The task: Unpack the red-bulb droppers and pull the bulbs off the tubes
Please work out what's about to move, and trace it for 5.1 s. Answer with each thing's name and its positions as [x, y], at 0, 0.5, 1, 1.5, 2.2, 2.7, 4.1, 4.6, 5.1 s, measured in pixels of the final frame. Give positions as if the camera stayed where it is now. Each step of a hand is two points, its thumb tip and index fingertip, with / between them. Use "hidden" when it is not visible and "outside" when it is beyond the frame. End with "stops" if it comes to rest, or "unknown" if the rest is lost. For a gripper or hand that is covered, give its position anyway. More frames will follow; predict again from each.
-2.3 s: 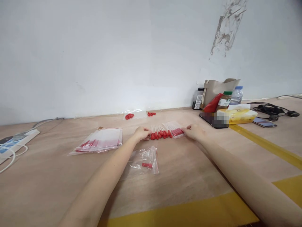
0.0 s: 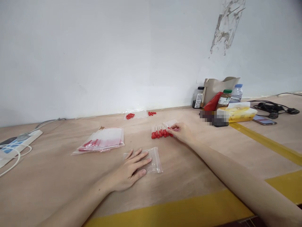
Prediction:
clear zip bag: [148, 161] [147, 162] [144, 168] [124, 134] [117, 135] stops
clear zip bag: [177, 127] [177, 127] [177, 127] [177, 127] [178, 126] [179, 123] [148, 166] [149, 167] [147, 162]
bunch of red-bulb droppers: hidden hidden hidden hidden [180, 130] [181, 126] [152, 164] [152, 165] [150, 162]
bunch of red-bulb droppers: hidden hidden hidden hidden [183, 131] [182, 129] [153, 169] [153, 170] [151, 166]
left hand: [145, 172]/[152, 158] [145, 174]/[150, 155] [139, 160]/[138, 152] [120, 133]/[118, 130] [165, 140]/[156, 126] [166, 141]/[156, 126] [156, 154]/[162, 148] [161, 154]/[163, 157] [155, 149]/[158, 153]
right hand: [169, 129]/[171, 130] [159, 176]/[151, 166] [176, 127]/[175, 127] [174, 125]/[175, 127] [177, 128]/[182, 128] [182, 121]/[185, 123] [160, 159]/[160, 148] [159, 159]/[162, 148] [162, 156]/[159, 154]

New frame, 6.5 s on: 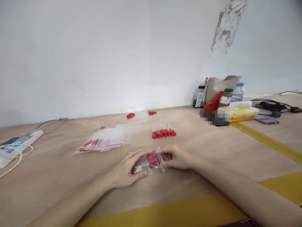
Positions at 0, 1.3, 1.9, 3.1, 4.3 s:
bunch of red-bulb droppers: [149, 161] [175, 138] [148, 131] [150, 133] [150, 133]
bunch of red-bulb droppers: [150, 166] [145, 163] [145, 163] [145, 163] [172, 131]
right hand: [161, 167]/[156, 160] [180, 133]/[181, 132] [148, 133]/[147, 134] [154, 170]/[153, 157] [178, 127]/[177, 124]

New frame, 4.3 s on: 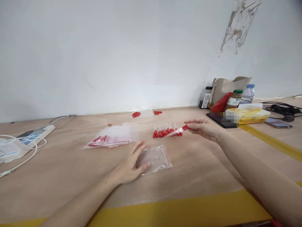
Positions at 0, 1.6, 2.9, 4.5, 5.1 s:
clear zip bag: [125, 132] [125, 132] [119, 125] [191, 123] hidden
clear zip bag: [155, 160] [149, 161] [155, 162] [192, 122] [190, 127]
clear zip bag: hidden hidden hidden [115, 135] [130, 142]
bunch of red-bulb droppers: [179, 131] [151, 133] stops
left hand: [148, 163]/[148, 145] [151, 125]/[151, 131] [117, 130]/[113, 128] [126, 142]/[129, 138] [140, 152]/[139, 156]
right hand: [186, 126]/[184, 123] [159, 132]/[158, 133] [164, 150]/[169, 148] [194, 120]/[195, 119] [154, 150]/[153, 148]

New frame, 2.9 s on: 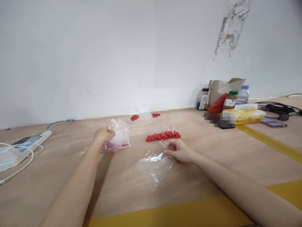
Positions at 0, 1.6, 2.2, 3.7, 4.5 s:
clear zip bag: [117, 129] [190, 125] hidden hidden hidden
clear zip bag: [155, 166] [190, 124] [184, 129] stops
clear zip bag: hidden [113, 139] [129, 145] [135, 150] [145, 165]
bunch of red-bulb droppers: hidden hidden [132, 148] [136, 154] [144, 162]
bunch of red-bulb droppers: hidden hidden [136, 149] [137, 158] [146, 169]
left hand: [115, 134]/[112, 132] [125, 146]/[128, 142] [139, 156]/[138, 160] [137, 155]/[138, 159] [141, 166]/[144, 160]
right hand: [163, 153]/[168, 151] [192, 122]/[193, 120] [153, 153]/[152, 152] [146, 162]/[144, 166] [153, 157]/[147, 155]

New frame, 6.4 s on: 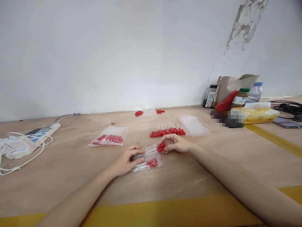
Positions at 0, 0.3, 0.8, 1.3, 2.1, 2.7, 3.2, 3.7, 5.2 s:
bunch of red-bulb droppers: [156, 149] [169, 135] [154, 131] [152, 133] [154, 132] stops
bunch of red-bulb droppers: [148, 165] [148, 165] [148, 165] [148, 165] [148, 165] [148, 165] [148, 165] [148, 161] [168, 117]
left hand: [144, 159]/[147, 153] [143, 160]/[146, 153] [147, 133]/[148, 132] [153, 130]/[154, 133] [155, 130]/[155, 130] [149, 132]/[150, 129] [148, 167]/[154, 155] [149, 164]/[153, 153] [145, 159]/[150, 151]
right hand: [164, 150]/[161, 145] [177, 130]/[174, 129] [156, 128]/[153, 129] [154, 135]/[153, 134] [158, 129]/[157, 129] [165, 131]/[164, 131] [160, 157]/[155, 157] [157, 166]/[154, 160] [174, 117]/[171, 112]

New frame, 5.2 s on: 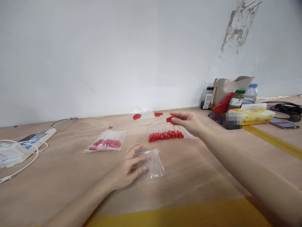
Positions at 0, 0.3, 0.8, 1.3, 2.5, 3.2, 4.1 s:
clear zip bag: [150, 165] [146, 165] [146, 165] [146, 169] [189, 126] [192, 127] [192, 127]
clear zip bag: [107, 141] [107, 141] [107, 141] [107, 141] [110, 139] [124, 146] [169, 162]
bunch of red-bulb droppers: [166, 120] [149, 137] stops
left hand: [143, 165]/[148, 156] [139, 134]/[140, 135] [147, 133]/[147, 135] [149, 134]/[147, 130] [114, 158]/[120, 142] [123, 143]/[123, 145] [156, 155]/[152, 161]
right hand: [172, 121]/[168, 115] [147, 134]/[141, 131] [152, 140]/[155, 142] [153, 154]/[159, 155] [197, 127]/[202, 123] [171, 137]/[171, 132] [167, 148]/[167, 143]

